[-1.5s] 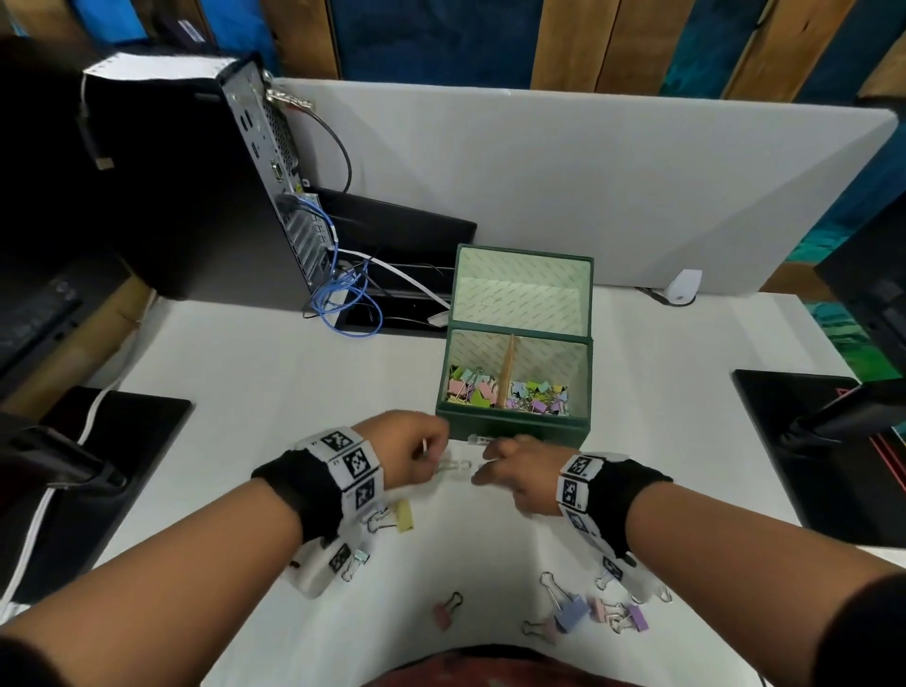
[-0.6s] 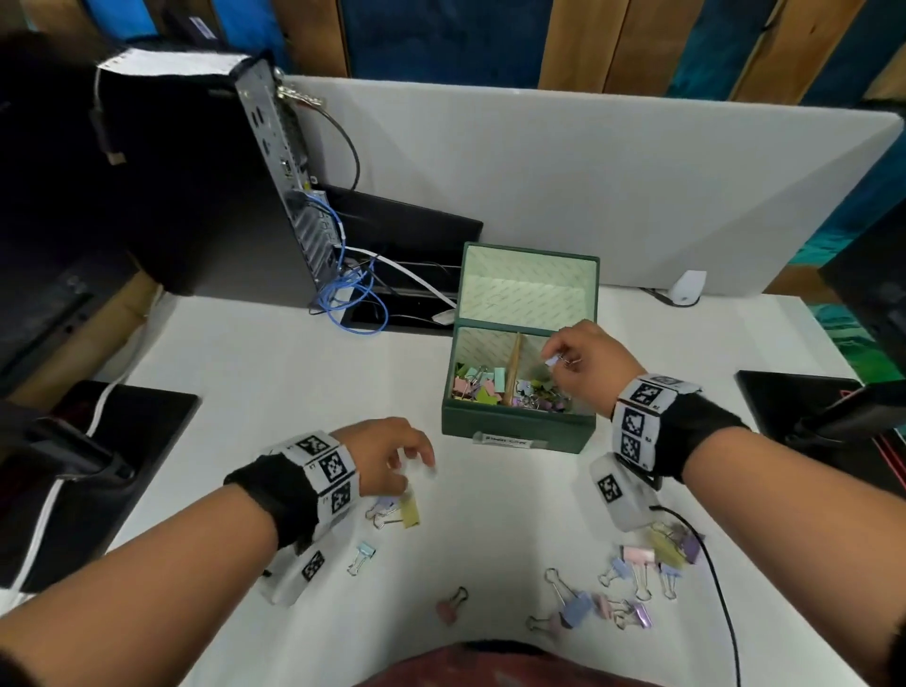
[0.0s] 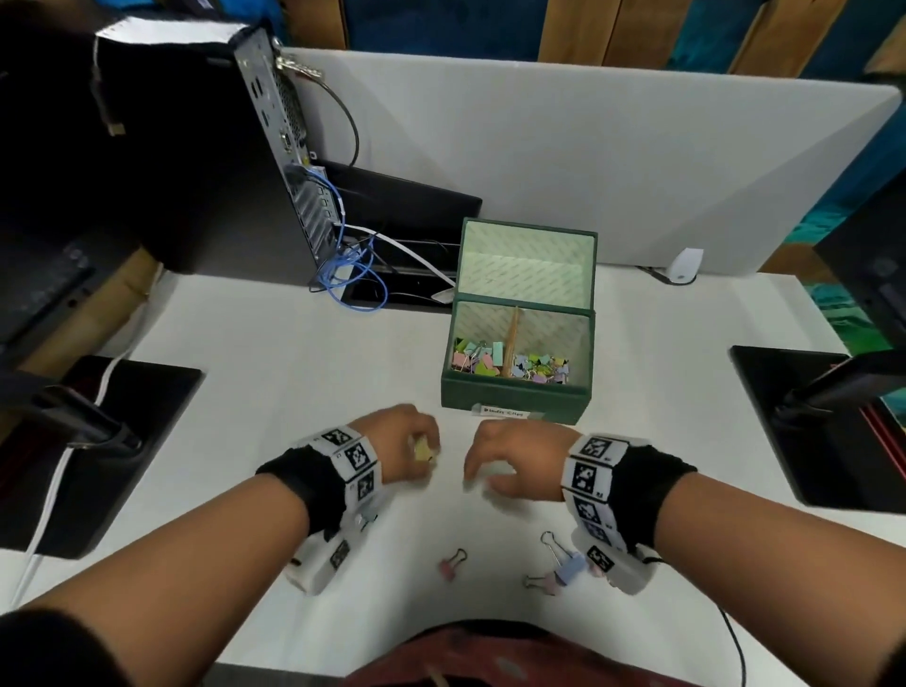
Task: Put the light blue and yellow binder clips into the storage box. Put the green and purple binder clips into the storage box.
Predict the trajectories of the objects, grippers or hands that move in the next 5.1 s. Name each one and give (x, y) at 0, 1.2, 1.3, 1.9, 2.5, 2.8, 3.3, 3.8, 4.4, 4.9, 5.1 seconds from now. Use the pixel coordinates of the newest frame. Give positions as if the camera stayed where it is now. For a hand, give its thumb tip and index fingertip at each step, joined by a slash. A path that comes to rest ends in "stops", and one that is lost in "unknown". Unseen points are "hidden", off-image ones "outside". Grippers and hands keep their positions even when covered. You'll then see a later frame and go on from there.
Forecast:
large yellow binder clip: (422, 449) (474, 346) stops
small pink binder clip: (450, 567) (511, 408) (528, 358) hidden hidden hidden hidden hidden hidden hidden hidden
small mint green binder clip: (369, 518) (369, 518) (369, 518) (387, 491) (403, 465) (407, 463) (398, 459) hidden hidden hidden hidden
small lavender binder clip: (383, 467) (383, 467) (383, 467) (385, 464) (388, 475) (390, 481) (393, 491) (393, 491) (393, 491) (402, 481) (403, 490)
small pink binder clip: (545, 584) (545, 584) (545, 584) (545, 584) (543, 576) (540, 533) hidden hidden hidden hidden hidden
large periwinkle binder clip: (569, 567) (569, 567) (569, 567) (569, 567) (569, 567) (569, 567) (569, 567) (569, 567) (581, 536) (492, 356) hidden
left hand: (430, 464)/(438, 447) (398, 495)/(415, 449) (387, 518)/(412, 451) (400, 494)/(409, 439) (404, 484)/(413, 469) (408, 474)/(419, 462) (400, 469)/(412, 468) (527, 356)/(532, 351) (461, 414)/(469, 404) (405, 494)/(412, 480) (400, 492)/(409, 485)
right hand: (488, 480)/(463, 475) (512, 416)/(498, 411) (528, 371)/(516, 363) (530, 539)/(508, 519) (548, 565)/(528, 568) (545, 545)/(526, 541) (559, 364)/(542, 336) (560, 533)/(535, 509) (565, 530)/(551, 526) (499, 351)/(484, 328) (514, 366)/(502, 338)

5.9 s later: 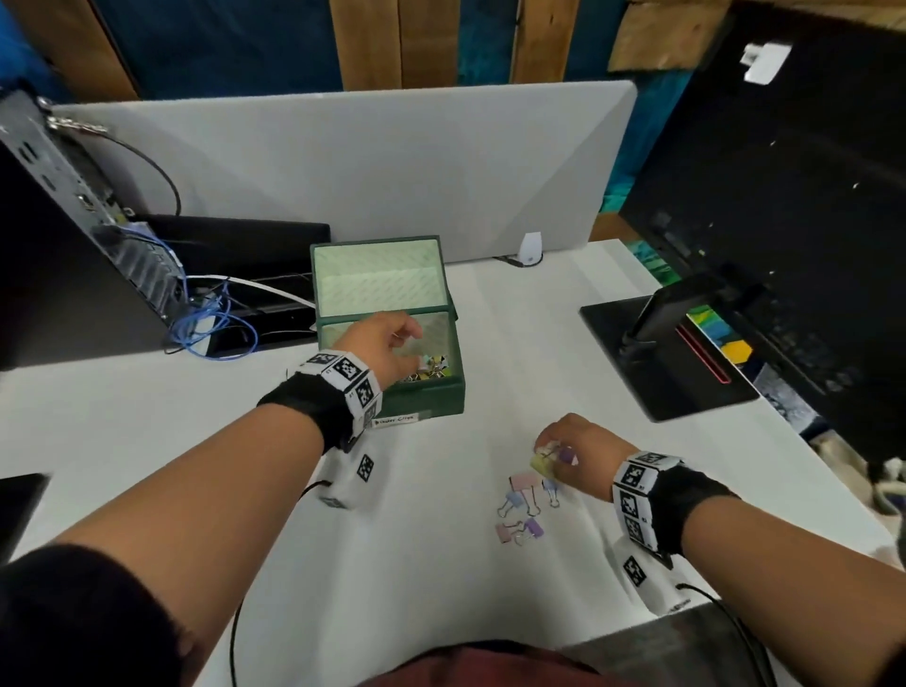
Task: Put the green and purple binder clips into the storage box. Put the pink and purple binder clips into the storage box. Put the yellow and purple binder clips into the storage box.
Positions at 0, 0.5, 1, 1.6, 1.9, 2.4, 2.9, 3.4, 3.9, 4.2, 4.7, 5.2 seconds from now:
small pink binder clip: (505, 531) (505, 531) hidden hidden hidden (452, 515) (426, 517) (369, 429) (389, 326) hidden hidden hidden
small purple binder clip: (532, 528) (532, 528) (532, 528) (532, 528) (515, 511) (524, 497) (532, 466) hidden hidden hidden hidden hidden
small light blue binder clip: (514, 500) (514, 500) (514, 500) (514, 500) (442, 526) (439, 528) hidden hidden hidden hidden hidden hidden
small light blue binder clip: (549, 489) (549, 489) (549, 489) (549, 489) (505, 502) hidden hidden hidden hidden hidden hidden hidden
large pink binder clip: (524, 483) (524, 483) (524, 483) (524, 483) (524, 483) (524, 483) (524, 483) (524, 483) (524, 483) (524, 483) (468, 466) hidden
large yellow binder clip: (542, 463) (542, 463) (542, 463) (542, 463) (542, 463) (542, 463) (542, 463) (542, 463) (542, 463) (542, 463) (542, 463) (476, 456)
large purple binder clip: (566, 455) (566, 455) (566, 455) (566, 455) (566, 455) (566, 455) (566, 455) (566, 455) (566, 455) (566, 455) (507, 453) (501, 461)
left hand: (422, 358)/(423, 339) (491, 504)/(510, 465) (517, 533)/(526, 495) (463, 534)/(461, 491) (452, 547)/(468, 505) (449, 526)/(459, 502) (421, 520)/(429, 513) (382, 441)/(387, 429) (403, 330)/(402, 324) (408, 346)/(415, 348) (476, 502)/(486, 429) (468, 482)/(477, 454)
right hand: (544, 463)/(534, 447) (549, 494)/(536, 444) (528, 498)/(521, 456) (525, 553)/(492, 472) (508, 529)/(483, 481) (527, 495)/(505, 486) (531, 481)/(518, 481) (447, 346)/(430, 331) (527, 455)/(507, 440) (518, 482)/(496, 436) (504, 474)/(488, 444) (506, 476)/(496, 447)

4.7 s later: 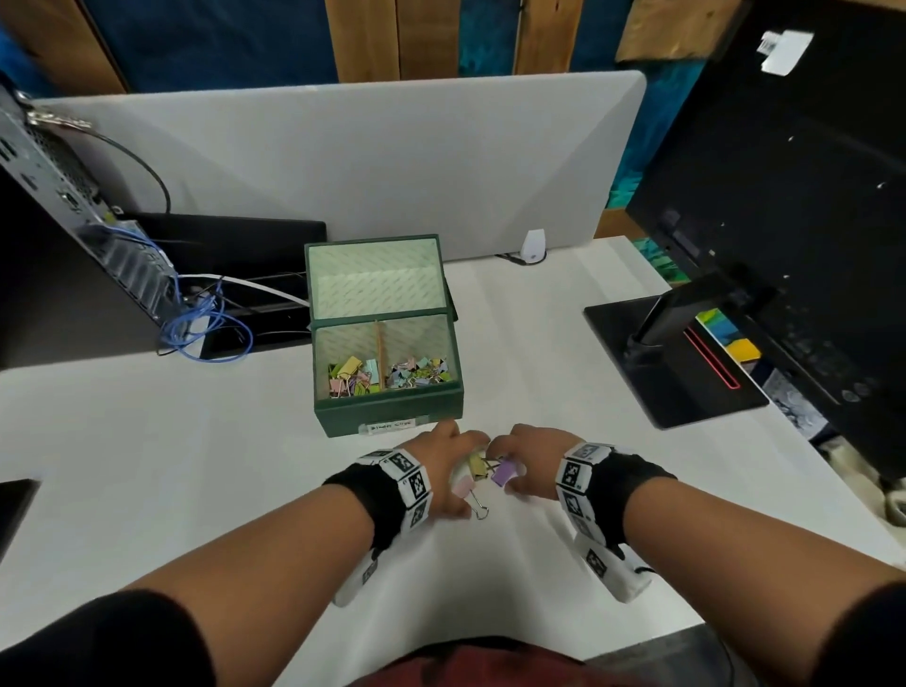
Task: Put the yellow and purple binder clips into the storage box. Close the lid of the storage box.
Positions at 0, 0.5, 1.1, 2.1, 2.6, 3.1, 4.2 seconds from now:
large pink binder clip: (463, 484) hidden hidden (303, 396) (315, 379) (326, 363) (326, 363)
large yellow binder clip: (477, 465) (470, 476) (452, 479) (302, 355) (340, 340) (339, 368) (339, 368)
large purple binder clip: (504, 472) (498, 479) (503, 452) (369, 347) (315, 385) stops
left hand: (473, 513)/(485, 436) (466, 490)/(476, 462) (442, 478)/(447, 468) (310, 371)/(284, 372) (347, 354)/(330, 353) (321, 368)/(311, 319) (315, 376)/(309, 347)
right hand: (503, 483)/(487, 451) (505, 485)/(495, 455) (506, 451)/(506, 456) (383, 364)/(387, 359) (447, 346)/(437, 346) (462, 319)/(454, 319) (428, 238)/(432, 239)

